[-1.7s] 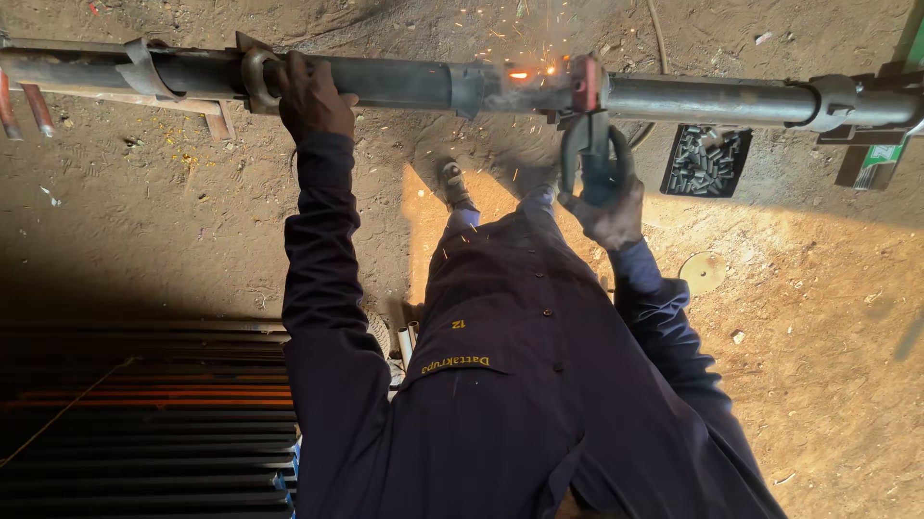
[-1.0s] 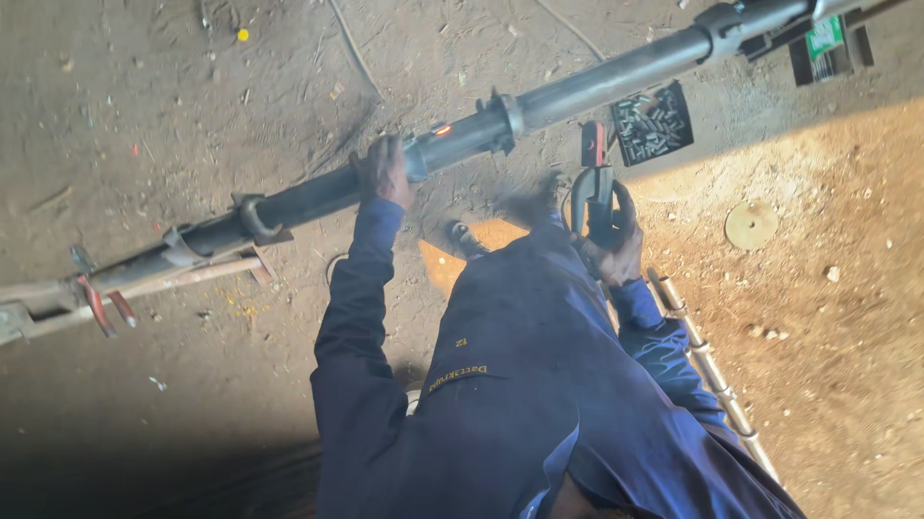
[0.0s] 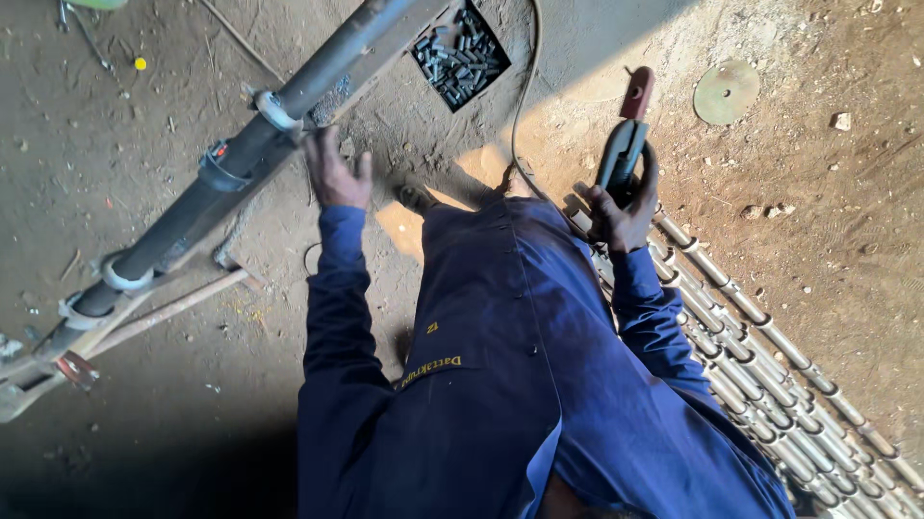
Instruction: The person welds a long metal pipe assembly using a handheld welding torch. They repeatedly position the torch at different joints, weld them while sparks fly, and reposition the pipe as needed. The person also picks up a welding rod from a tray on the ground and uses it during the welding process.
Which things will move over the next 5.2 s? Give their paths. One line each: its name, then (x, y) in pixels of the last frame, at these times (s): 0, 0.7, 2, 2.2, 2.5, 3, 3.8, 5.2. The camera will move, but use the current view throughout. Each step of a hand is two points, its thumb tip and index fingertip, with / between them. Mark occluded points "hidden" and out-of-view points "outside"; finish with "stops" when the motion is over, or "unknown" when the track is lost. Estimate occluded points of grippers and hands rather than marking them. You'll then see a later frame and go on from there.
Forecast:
red and black welding electrode holder: (625, 141) (618, 157) (585, 166) (558, 162) (489, 180) (289, 282) (288, 238) (223, 304)
small metal lug: hidden (445, 62) hidden hidden (339, 240) (234, 336) (164, 367) (101, 284)
left hand: (366, 157)/(332, 126) (447, 87)/(454, 63) (463, 109)/(461, 86) (423, 164)/(416, 151) (346, 241)/(339, 239) (238, 331)/(234, 335) (168, 356)/(166, 364) (109, 284)/(98, 283)
right hand: (590, 189)/(645, 143) (589, 207)/(634, 154) (573, 211)/(603, 160) (549, 206)/(575, 151) (484, 225)/(503, 165) (317, 334)/(303, 265) (313, 276)/(291, 222) (231, 343)/(231, 292)

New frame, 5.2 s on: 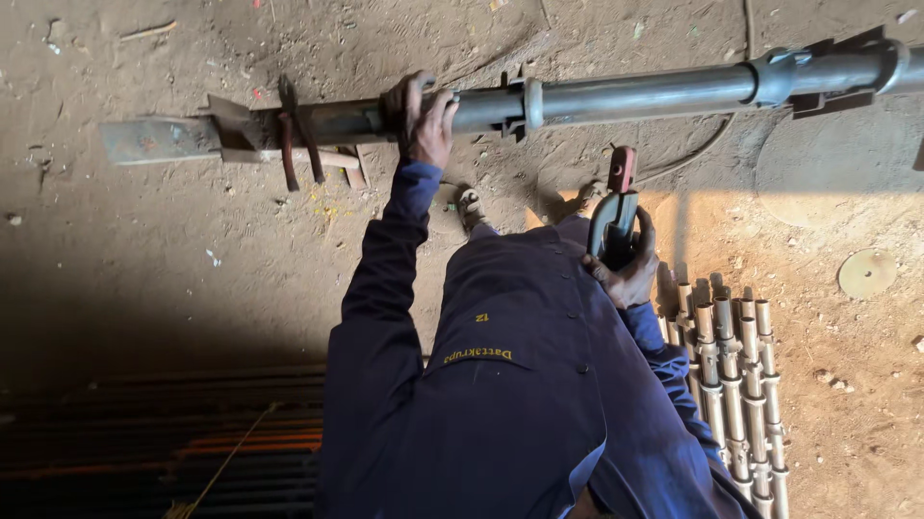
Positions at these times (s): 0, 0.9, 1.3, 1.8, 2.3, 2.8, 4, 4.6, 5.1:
red and black welding electrode holder: (616, 211) (594, 209) (589, 209) (611, 198) (648, 184) (636, 188) (586, 215) (572, 211) (521, 161)
small metal lug: (449, 97) (445, 96) (447, 94) (448, 94) (452, 92) (451, 95) (467, 84) (454, 90) (454, 90)
left hand: (455, 102)/(449, 94) (450, 99)/(441, 104) (449, 97)/(441, 100) (445, 94)/(438, 99) (442, 94)/(426, 94) (452, 98)/(430, 99) (455, 99)/(462, 92) (388, 89)/(394, 52) (372, 194)/(357, 174)
right hand: (583, 254)/(640, 204) (559, 253)/(617, 203) (555, 253)/(615, 202) (577, 246)/(637, 190) (634, 238)/(675, 169) (608, 244)/(660, 178) (554, 269)/(609, 210) (543, 266)/(596, 203) (517, 228)/(545, 147)

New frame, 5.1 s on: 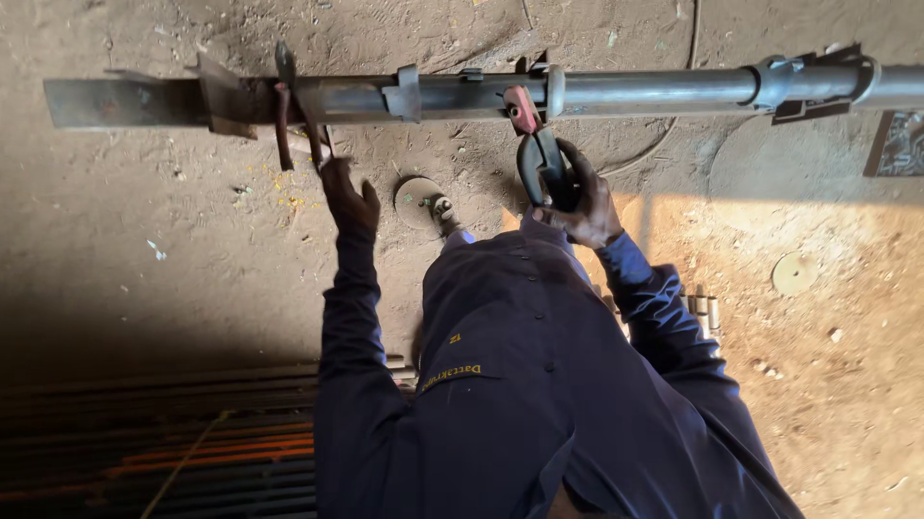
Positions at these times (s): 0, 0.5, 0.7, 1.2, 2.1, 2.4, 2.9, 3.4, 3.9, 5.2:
red and black welding electrode holder: (539, 150) (510, 139) (507, 136) (505, 136) (515, 133) (509, 134) (504, 130) (506, 130) (504, 124) (504, 120)
left hand: (364, 181)/(351, 158) (414, 286)/(398, 267) (409, 269)/(393, 250) (411, 257)/(390, 236) (410, 262)/(395, 245) stops
right hand: (532, 217)/(562, 137) (506, 201)/(537, 119) (503, 202)/(531, 120) (497, 193)/(529, 110) (506, 197)/(540, 116) (501, 197)/(533, 116) (495, 190)/(529, 109) (496, 186)/(531, 106) (495, 184)/(527, 107) (496, 179)/(525, 111)

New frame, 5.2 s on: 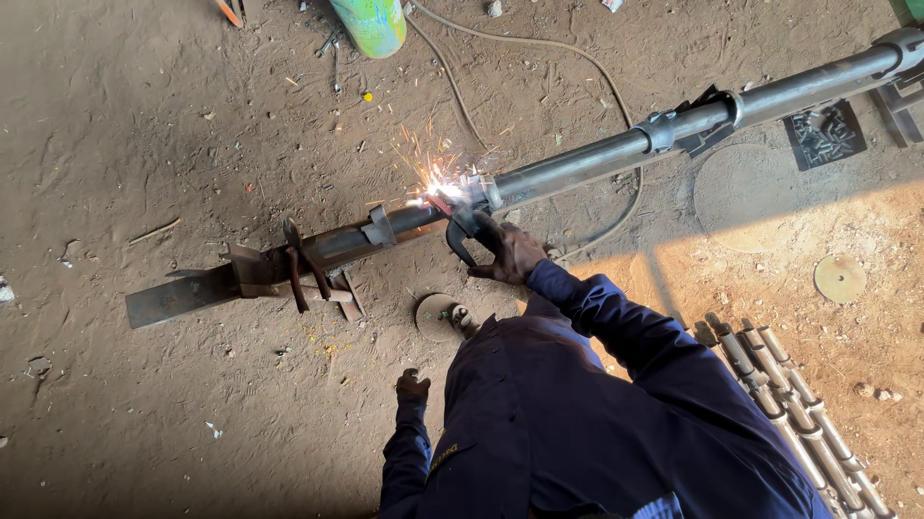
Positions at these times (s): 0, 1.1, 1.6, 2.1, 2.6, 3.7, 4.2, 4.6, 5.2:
red and black welding electrode holder: (463, 228) (474, 234) (469, 234) (502, 236) (638, 275) (907, 330) outside outside outside
left hand: (435, 368)/(416, 356) (430, 374)/(414, 364) (427, 371)/(412, 361) (428, 368)/(411, 357) (433, 335)/(419, 319) (625, 263)/(623, 245) (775, 211)/(787, 197) (923, 149)/outside outside
right hand: (472, 274)/(479, 216) (483, 285)/(488, 218) (477, 284)/(474, 226) (515, 285)/(517, 229) (621, 320)/(631, 294) (897, 322)/(878, 329) outside outside outside

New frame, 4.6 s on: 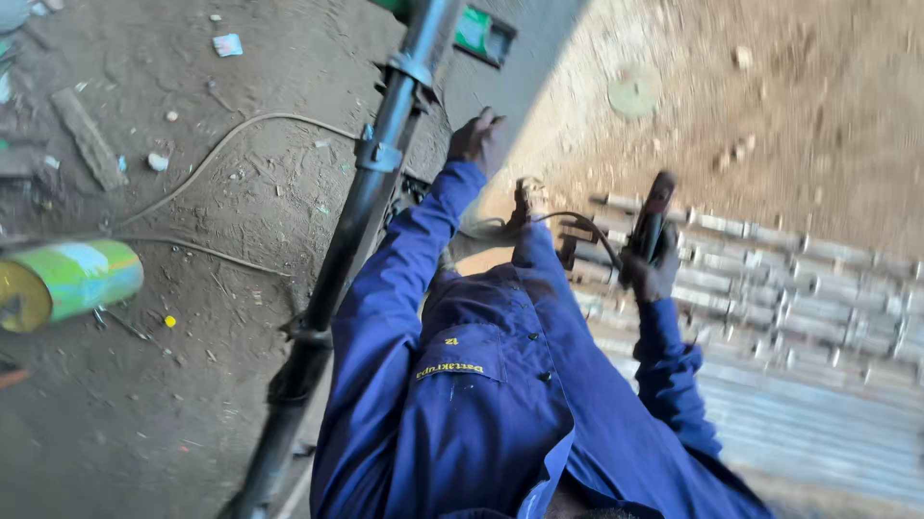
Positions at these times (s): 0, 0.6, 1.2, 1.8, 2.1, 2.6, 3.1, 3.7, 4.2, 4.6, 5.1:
red and black welding electrode holder: (650, 223) (672, 141) (652, 106) (674, 65) (616, 76) (552, 130) (526, 160) (589, 135) (606, 124) (592, 79) (613, 125)
thin welding rod: hidden hidden hidden (589, 59) (485, 110) (460, 238) (479, 249) (538, 226) (477, 168) (511, 149) (474, 160)
left hand: (501, 137)/(501, 120) (514, 69)/(506, 58) (520, 66)/(508, 55) (668, 52)/(693, 33) (488, 96)/(487, 93) (480, 202)/(468, 188) (488, 226)/(489, 212) (551, 152)/(558, 139) (489, 175)/(484, 159) (507, 94)/(505, 80) (493, 153)/(505, 123)
right hand: (627, 255)/(645, 228) (665, 177)/(673, 157) (653, 144)/(654, 127) (664, 103)/(662, 85) (631, 112)/(617, 91) (606, 151)/(544, 143) (551, 192)/(532, 149) (602, 169)/(609, 125) (611, 158)/(599, 146) (590, 118)/(601, 100) (637, 161)/(598, 135)

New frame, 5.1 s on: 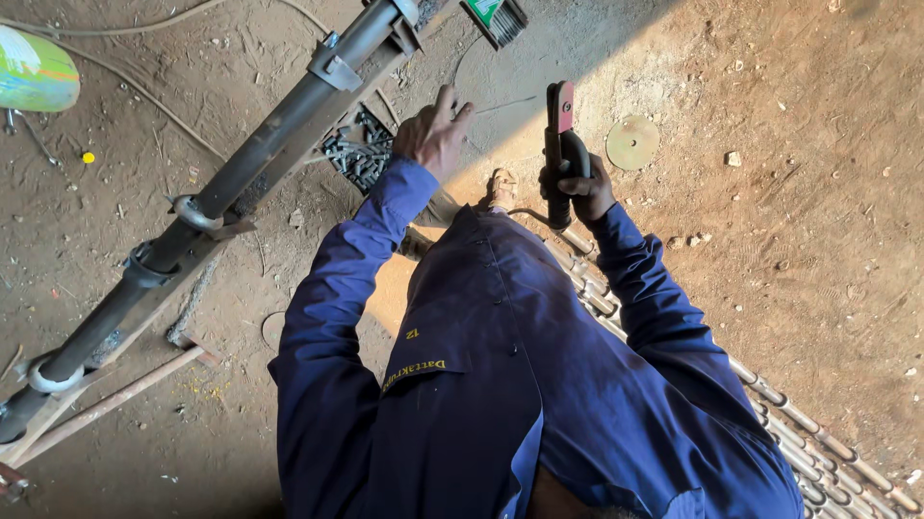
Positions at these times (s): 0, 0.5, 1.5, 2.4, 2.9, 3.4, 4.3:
red and black welding electrode holder: (562, 148) (527, 157) (380, 207) (319, 267) (302, 358) (299, 376) (208, 435)
long steel pipe with collars: (248, 161) (248, 161) (248, 161) (248, 161) (248, 161) (143, 305) (104, 338)
thin welding rod: (426, 123) (367, 132) (234, 192) (209, 294) (202, 343) (224, 349) (117, 392)
left hand: (448, 125)/(468, 101) (419, 138)/(433, 106) (309, 284)/(287, 278) (177, 397)/(129, 410) (133, 356)/(82, 324) (129, 354)/(96, 328) (108, 369)/(78, 338)
right hand: (567, 191)/(548, 152) (536, 195)/(519, 166) (398, 258)/(374, 188) (344, 303)/(306, 246) (312, 408)/(306, 331) (305, 422)/(305, 350) (222, 480)/(206, 406)

